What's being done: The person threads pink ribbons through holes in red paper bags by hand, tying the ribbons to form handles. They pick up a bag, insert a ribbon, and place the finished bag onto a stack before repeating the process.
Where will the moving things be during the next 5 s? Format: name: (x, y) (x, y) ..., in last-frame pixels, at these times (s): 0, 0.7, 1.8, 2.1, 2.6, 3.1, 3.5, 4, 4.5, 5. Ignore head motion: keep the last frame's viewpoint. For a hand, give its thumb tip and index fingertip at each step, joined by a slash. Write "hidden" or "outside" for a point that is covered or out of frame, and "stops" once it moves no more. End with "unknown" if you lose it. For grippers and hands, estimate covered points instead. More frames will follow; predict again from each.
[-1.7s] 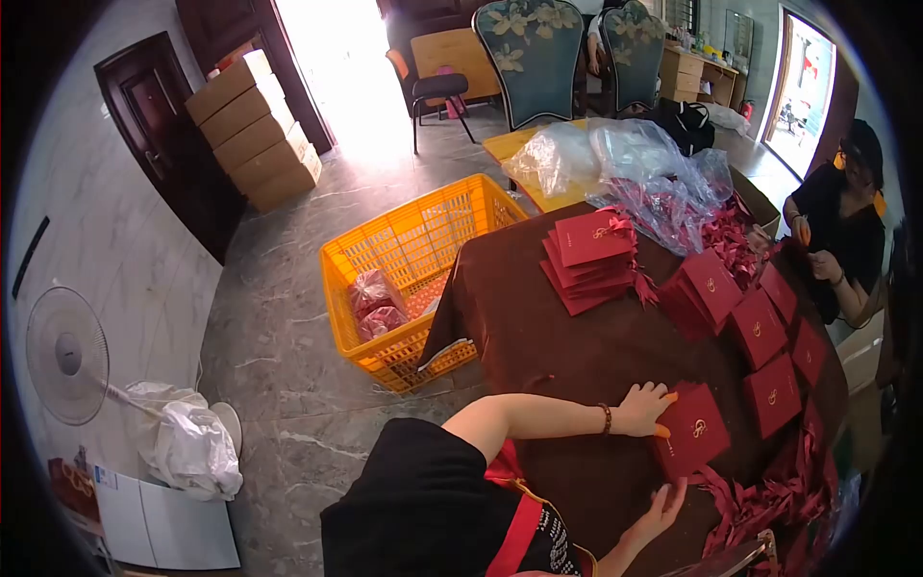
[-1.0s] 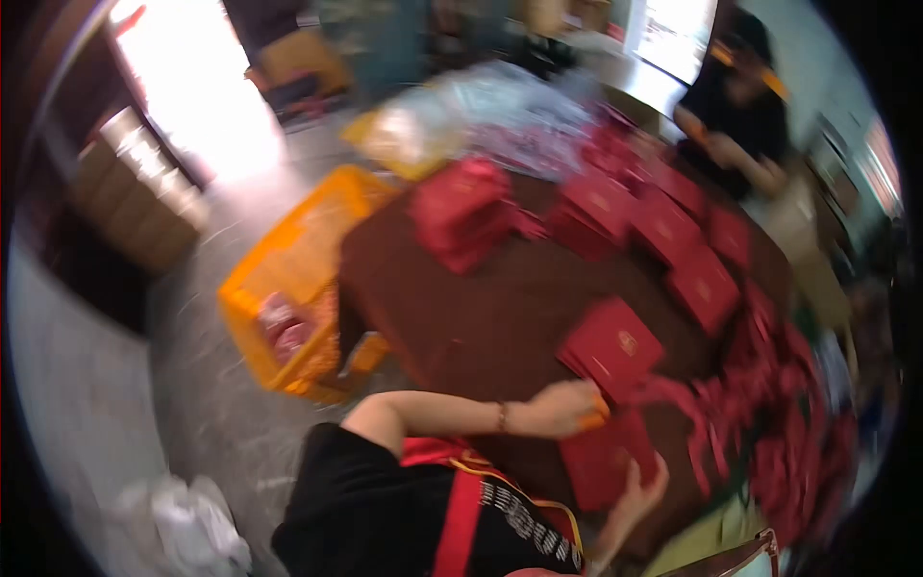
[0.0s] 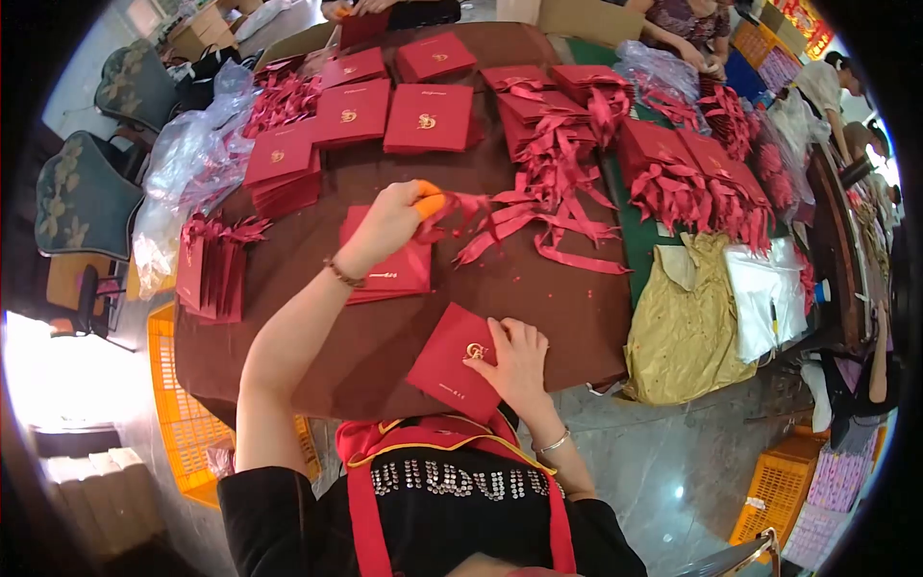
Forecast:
red paper bag with gold logo: (461, 362) (431, 375) (398, 397) (401, 398) (400, 399) (392, 405) (382, 410) (390, 411) (396, 404) (405, 402)
pink satin ribbon: (469, 216) (360, 344) (331, 367) (331, 366) (330, 363) (325, 355) (347, 401) (366, 408) (352, 393) (372, 381)
pink satin ribbon: (444, 219) (296, 302) (272, 328) stops
left hand: (439, 196)/(441, 211) (347, 333)/(354, 317) (378, 378)/(375, 376) (383, 376)/(377, 377) (389, 386)/(376, 384) (379, 377)/(379, 363) (371, 376)/(385, 376) (394, 375)/(402, 367) (378, 331)/(383, 330) (336, 361)/(337, 347)
right hand: (470, 363)/(493, 321) (443, 363)/(445, 330) (398, 374)/(402, 361) (402, 377)/(405, 362) (401, 383)/(403, 368) (399, 389)/(402, 377) (388, 398)/(391, 392) (399, 395)/(401, 384) (405, 388)/(404, 376) (425, 388)/(430, 364)

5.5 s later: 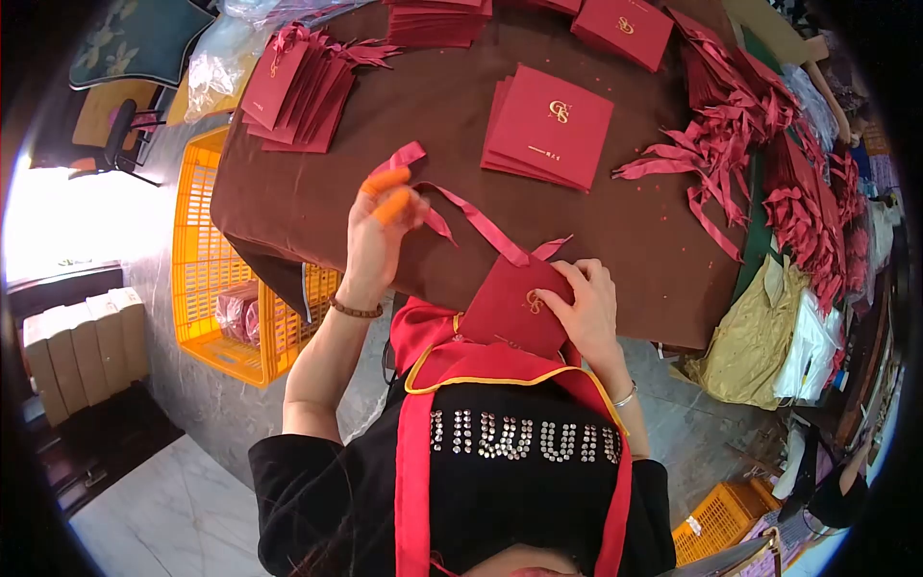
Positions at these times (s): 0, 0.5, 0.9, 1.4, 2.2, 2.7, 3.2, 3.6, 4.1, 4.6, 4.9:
red paper bag with gold logo: (519, 307) (522, 307) (525, 307) (533, 302) (532, 303) (531, 304) (514, 306) (516, 303) (515, 323) (503, 313) (497, 307)
pink satin ribbon: (480, 224) (485, 220) (524, 254) (502, 260) (508, 255) (499, 254) (491, 259) (489, 254) (482, 267) (473, 255) (485, 273)
left hand: (388, 187)/(392, 164) (455, 169)/(445, 164) (520, 226)/(534, 212) (542, 309)/(550, 292) (548, 294)/(557, 276) (535, 296)/(545, 285) (536, 307)/(538, 299) (541, 287)/(539, 279) (552, 313)/(555, 300) (552, 297)/(556, 267) (551, 297)/(565, 267)
right hand: (545, 294)/(560, 267) (554, 304)/(575, 281) (568, 311)/(583, 289) (561, 307)/(568, 303) (562, 303)/(565, 297) (561, 307)/(564, 296) (559, 308)/(562, 296) (557, 300)/(556, 288) (565, 308)/(559, 297) (558, 298)/(558, 285) (555, 299)/(554, 284)

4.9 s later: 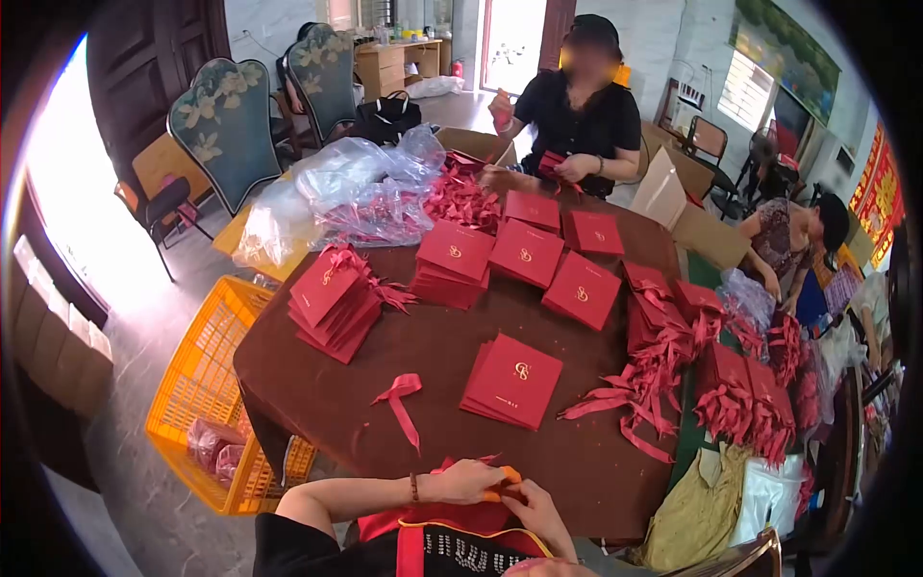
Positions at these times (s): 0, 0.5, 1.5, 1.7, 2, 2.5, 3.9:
red paper bag with gold logo: (459, 505) (452, 506) (463, 502) (465, 503) (465, 504) (464, 499) (514, 500)
pink satin ribbon: (453, 479) (466, 502) (459, 496) (461, 498) (458, 499) (487, 478) (544, 456)
left hand: (501, 500)/(513, 480) (499, 483)/(516, 465) (482, 467)/(481, 446) (502, 468)/(510, 462) (516, 473)/(503, 468) (514, 403)/(515, 423) (569, 418)/(576, 416)
right hand: (504, 502)/(504, 493) (499, 498)/(500, 489) (497, 503)/(501, 495) (496, 505)/(503, 494) (502, 501)/(513, 489) (494, 504)/(500, 491) (540, 498)/(553, 485)

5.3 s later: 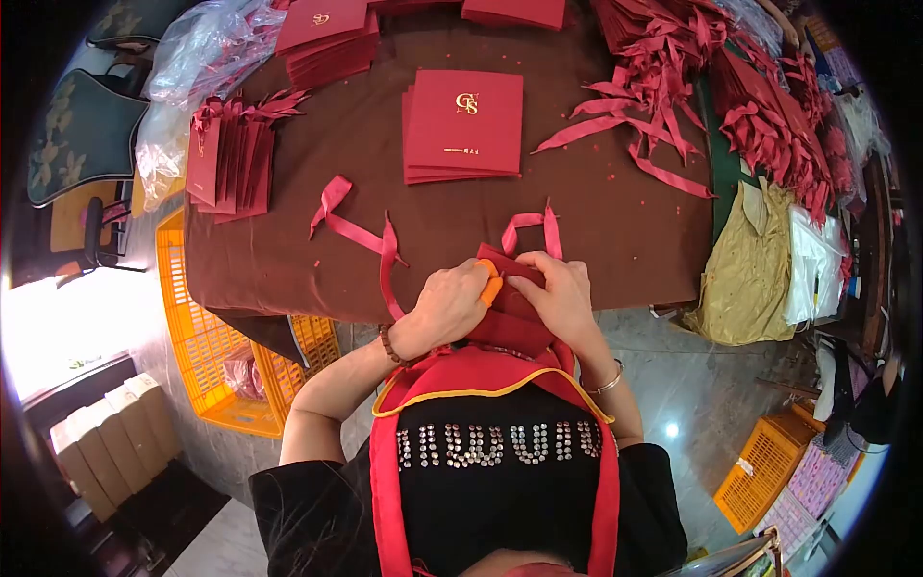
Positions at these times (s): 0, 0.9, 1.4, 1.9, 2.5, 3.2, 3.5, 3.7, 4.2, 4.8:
red paper bag with gold logo: (508, 303) (503, 307) (503, 309) (492, 313) (496, 316) (493, 306) (505, 303) (503, 304) (504, 307) (493, 313)
pink satin ribbon: (528, 221) (526, 228) (528, 229) (520, 231) (525, 234) (519, 223) (524, 223) (520, 221) (533, 225) (499, 227)
pink satin ribbon: (388, 274) (391, 277) (389, 276) (433, 306) (436, 306) (423, 301) (426, 300) (423, 304) (422, 287) (411, 298)
left hand: (494, 283)/(485, 282) (494, 281)/(486, 278) (500, 288)/(495, 276) (491, 271)/(495, 267) (492, 272)/(501, 267) (389, 217)/(383, 199) (401, 217)/(400, 202) (400, 217)/(388, 195) (373, 221)/(368, 197) (481, 306)/(494, 288)
right hand: (513, 281)/(522, 262) (514, 284)/(519, 268) (519, 288)/(525, 271) (507, 296)/(507, 283) (508, 296)/(509, 283) (520, 279)/(524, 252) (549, 296)/(558, 271) (545, 299)/(556, 269) (549, 302)/(558, 281) (520, 297)/(525, 290)

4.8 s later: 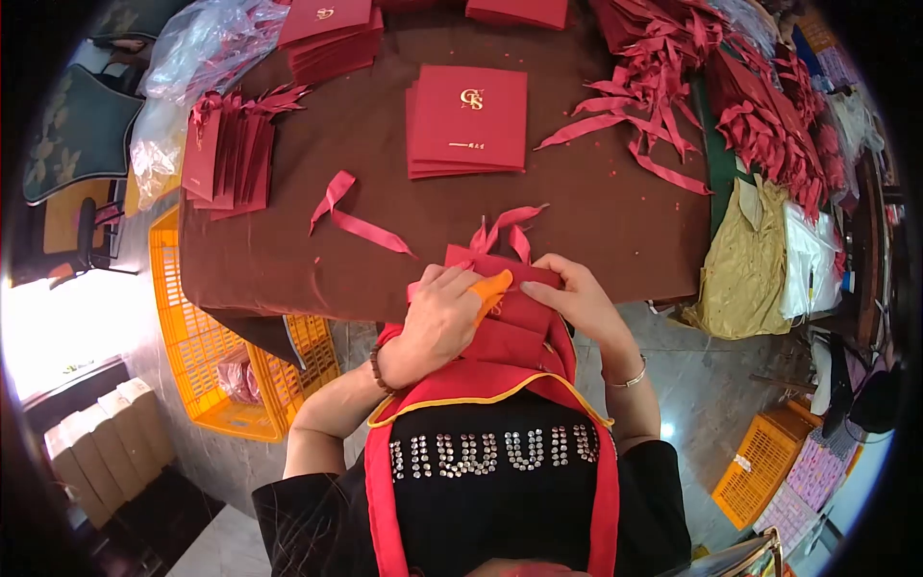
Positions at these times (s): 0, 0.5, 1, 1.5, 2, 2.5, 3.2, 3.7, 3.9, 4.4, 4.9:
red paper bag with gold logo: (500, 307) (487, 301) (488, 300) (493, 301) (483, 315) (479, 321) (477, 324) (478, 319) (476, 323) (471, 314) (475, 305)
pink satin ribbon: (506, 221) (495, 219) (495, 219) (495, 218) (488, 221) (491, 220) (485, 222) (484, 223) (490, 220) (481, 253) hidden
pink satin ribbon: (418, 291) (410, 288) (414, 294) (420, 282) (476, 300) (447, 299) (448, 307) (449, 303) (454, 307) (450, 304) (467, 288)
left hand: (489, 299)/(502, 281) (489, 284)/(492, 271) (489, 287)/(487, 278) (505, 292)/(504, 279) (494, 272)/(500, 266) (498, 278)/(495, 278) (506, 275)/(501, 276) (505, 273)/(497, 278) (510, 260)/(501, 266) (468, 231)/(462, 207) (453, 248)/(479, 225)
right hand: (528, 290)/(532, 283) (513, 299)/(516, 283) (514, 299)/(515, 286) (516, 296)/(522, 281) (512, 303)/(513, 284) (515, 301)/(516, 285) (513, 307)/(515, 302) (514, 300)/(517, 289) (511, 305)/(513, 293) (505, 304)/(515, 291) (500, 301)/(504, 277)

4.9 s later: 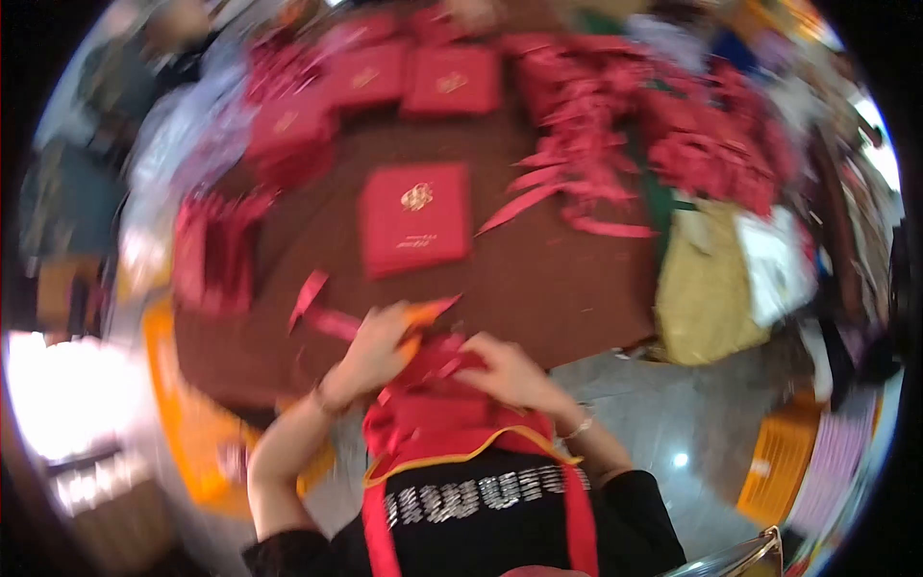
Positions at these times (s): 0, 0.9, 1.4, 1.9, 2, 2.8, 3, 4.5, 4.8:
red paper bag with gold logo: (433, 382) (424, 393) (414, 397) (421, 344) (399, 346) (189, 238) stops
red paper bag with gold logo: (417, 213) (417, 213) (417, 213) (417, 213) (417, 213) (417, 213) (417, 213) (419, 227) (448, 289)
pink satin ribbon: hidden hidden (404, 339) (438, 265) (427, 267) hidden hidden hidden hidden
pink satin ribbon: (320, 310) (320, 310) (320, 310) (320, 310) (320, 310) (320, 310) (320, 310) (281, 317) (286, 316)
pink satin ribbon: (430, 368) (408, 378) (424, 330) (441, 297) (432, 294) hidden hidden hidden hidden
left hand: (413, 334)/(433, 312) (424, 323)/(424, 336) (407, 256)/(406, 258) (395, 376)/(381, 327) (374, 370)/(362, 321) (215, 252)/(209, 231) (232, 243)/(226, 224) (363, 283)/(364, 262) (369, 289)/(377, 275)
right hand: (460, 376)/(461, 354) (441, 389)/(445, 340) (442, 400)/(431, 379) (459, 340)/(455, 314) (452, 344)/(446, 316) (459, 351)/(457, 346) (460, 354)/(457, 350) (419, 214)/(428, 179) (460, 259)/(472, 252)

